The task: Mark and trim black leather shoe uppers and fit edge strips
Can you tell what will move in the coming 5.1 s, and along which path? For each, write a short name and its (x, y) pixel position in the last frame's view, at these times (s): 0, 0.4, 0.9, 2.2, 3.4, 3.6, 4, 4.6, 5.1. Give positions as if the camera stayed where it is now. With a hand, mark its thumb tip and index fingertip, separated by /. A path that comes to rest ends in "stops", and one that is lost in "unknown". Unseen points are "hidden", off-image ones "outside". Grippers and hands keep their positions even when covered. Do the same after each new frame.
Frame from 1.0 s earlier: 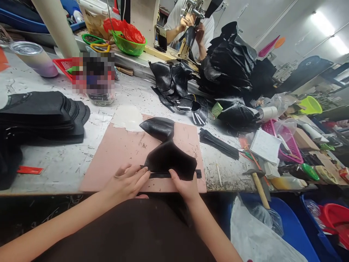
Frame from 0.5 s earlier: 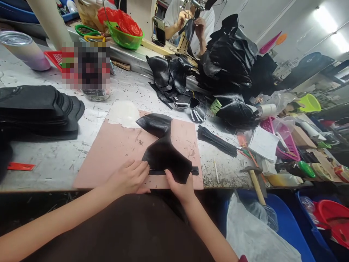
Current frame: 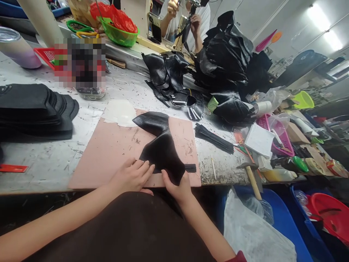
black leather shoe upper: (161, 146) (160, 143) (161, 141) (160, 144) (154, 142) (154, 142) (156, 140) (156, 143) (154, 143)
black zipper strip: (160, 170) (160, 169) (163, 168) (163, 172) (136, 158) (137, 159) (137, 156) (140, 161) (138, 159)
left hand: (152, 190)/(152, 167) (155, 190)/(155, 166) (158, 188)/(157, 168) (159, 184)/(155, 176) (157, 164)/(152, 165) (160, 168)/(154, 165) (159, 165)/(155, 161) (165, 170)/(160, 163) (167, 173)/(161, 171)
right hand: (164, 171)/(164, 165) (166, 169)/(166, 162) (166, 163)/(169, 161) (171, 163)/(174, 162) (160, 166)/(159, 166) (162, 165)/(159, 161) (169, 164)/(165, 162) (168, 169)/(167, 168) (169, 167)/(173, 173)

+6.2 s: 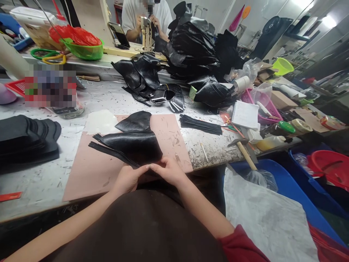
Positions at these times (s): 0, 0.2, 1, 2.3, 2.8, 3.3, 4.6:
black leather shoe upper: (134, 140) (137, 138) (159, 132) (160, 136) (157, 143) (156, 143) (159, 134)
black zipper strip: (119, 156) (122, 155) hidden (169, 162) (152, 162) (178, 166) (174, 161)
white marking pen: (204, 152) (204, 152) hidden (193, 158) (185, 167) hidden (187, 162)
left hand: (155, 165)/(152, 163) (154, 161)/(150, 158) (180, 163)/(185, 160) (171, 177)/(176, 169) (174, 172)/(170, 174) (172, 169)/(169, 171) (173, 167)/(173, 168)
right hand: (151, 164)/(154, 167) (156, 161)/(159, 163) (192, 146)/(193, 148) (195, 150)/(195, 155) (186, 157)/(188, 164) (201, 147)/(205, 144) (183, 159)/(180, 163)

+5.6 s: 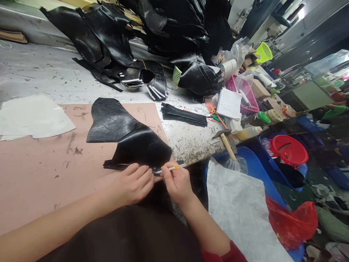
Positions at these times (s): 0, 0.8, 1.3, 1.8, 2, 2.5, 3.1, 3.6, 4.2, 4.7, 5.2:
black leather shoe upper: (131, 135) (134, 136) (123, 150) (93, 204) outside (109, 179) (16, 245) (113, 246) outside outside outside
black zipper strip: (153, 170) (158, 165) (139, 178) hidden hidden hidden hidden hidden hidden hidden hidden
white marking pen: (170, 169) (185, 153) (191, 146) stops
short black edge strip: hidden hidden hidden (244, 152) outside hidden outside (57, 173) (66, 192) (63, 197) (60, 203)
left hand: (150, 179)/(152, 179) (136, 156)/(130, 162) (134, 174)/(135, 175) outside/(41, 258) unknown
right hand: (165, 167)/(161, 172) (196, 136)/(197, 137) (149, 181)/(142, 182) (218, 164)/(211, 156) (95, 233)/(77, 236) (78, 155)/(61, 146) unknown

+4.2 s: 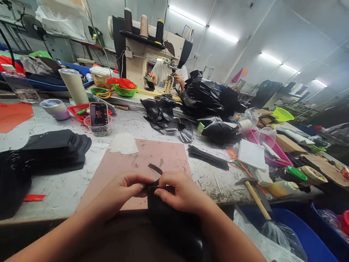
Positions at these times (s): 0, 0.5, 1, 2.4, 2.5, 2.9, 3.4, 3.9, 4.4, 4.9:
black leather shoe upper: (173, 222) (172, 221) (172, 221) (174, 211) (174, 211) (174, 216) (173, 208) (171, 207) stops
short black edge strip: (156, 170) (156, 172) (156, 172) (164, 179) (163, 179) (167, 178) (168, 174) (171, 171) (173, 170) (176, 170)
left hand: (147, 189)/(154, 182) (147, 190)/(155, 184) (152, 191)/(154, 188) (157, 189)/(156, 191) (156, 188)/(156, 191) (163, 187)/(159, 190) (164, 182)/(157, 186) (168, 180)/(162, 183) (170, 177)/(165, 182) (173, 175)/(170, 178)
right hand: (157, 193)/(162, 194) (157, 192)/(161, 195) (158, 191)/(163, 193) (173, 183)/(173, 183) (172, 182)/(171, 182) (171, 183)/(172, 185) (177, 179)/(178, 183) (174, 179)/(175, 177) (176, 179)/(176, 177) (182, 177)/(181, 181)

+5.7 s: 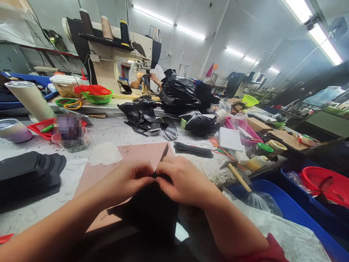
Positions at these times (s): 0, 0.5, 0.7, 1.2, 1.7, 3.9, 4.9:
short black edge strip: (162, 158) (156, 169) (158, 168) (157, 171) (159, 168) hidden hidden
black leather shoe upper: hidden hidden hidden hidden hidden outside (115, 201)
left hand: (154, 180)/(150, 184) (153, 179)/(155, 179) (154, 180)/(155, 178) (154, 180)/(155, 179) (156, 179)/(154, 181) outside (89, 171)/(96, 171)
right hand: (160, 180)/(157, 179) (161, 174)/(163, 177) (160, 177)/(162, 178) (162, 178)/(162, 179) (161, 176)/(162, 177) (104, 191)/(97, 190) (108, 167)/(108, 169)

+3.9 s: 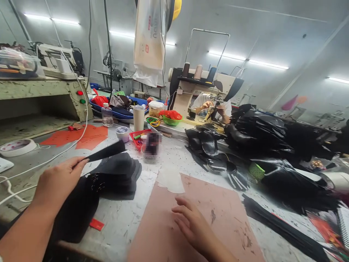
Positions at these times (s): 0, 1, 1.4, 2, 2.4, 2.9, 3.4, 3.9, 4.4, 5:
black leather shoe upper: (98, 156) (189, 243) (189, 243) (193, 232) (191, 233) (191, 229) (193, 232) (188, 244) stops
white reinforcement patch: hidden (178, 179) (203, 197) (257, 234) (253, 234) (250, 231) (242, 234) hidden hidden (231, 244)
white reinforcement patch: hidden hidden hidden (175, 169) (175, 169) (175, 169) (175, 169) (164, 174) (172, 168) (164, 213)
left hand: (85, 162)/(83, 162) (163, 183)/(166, 185) (167, 179)/(169, 183) (224, 217)/(223, 211) (221, 218)/(221, 214) (220, 218)/(219, 214) (194, 209)/(191, 211) (163, 184)/(163, 187) (161, 185)/(163, 187) (158, 201)/(151, 202)
right hand: (178, 219)/(172, 213) (178, 187)/(178, 190) unknown

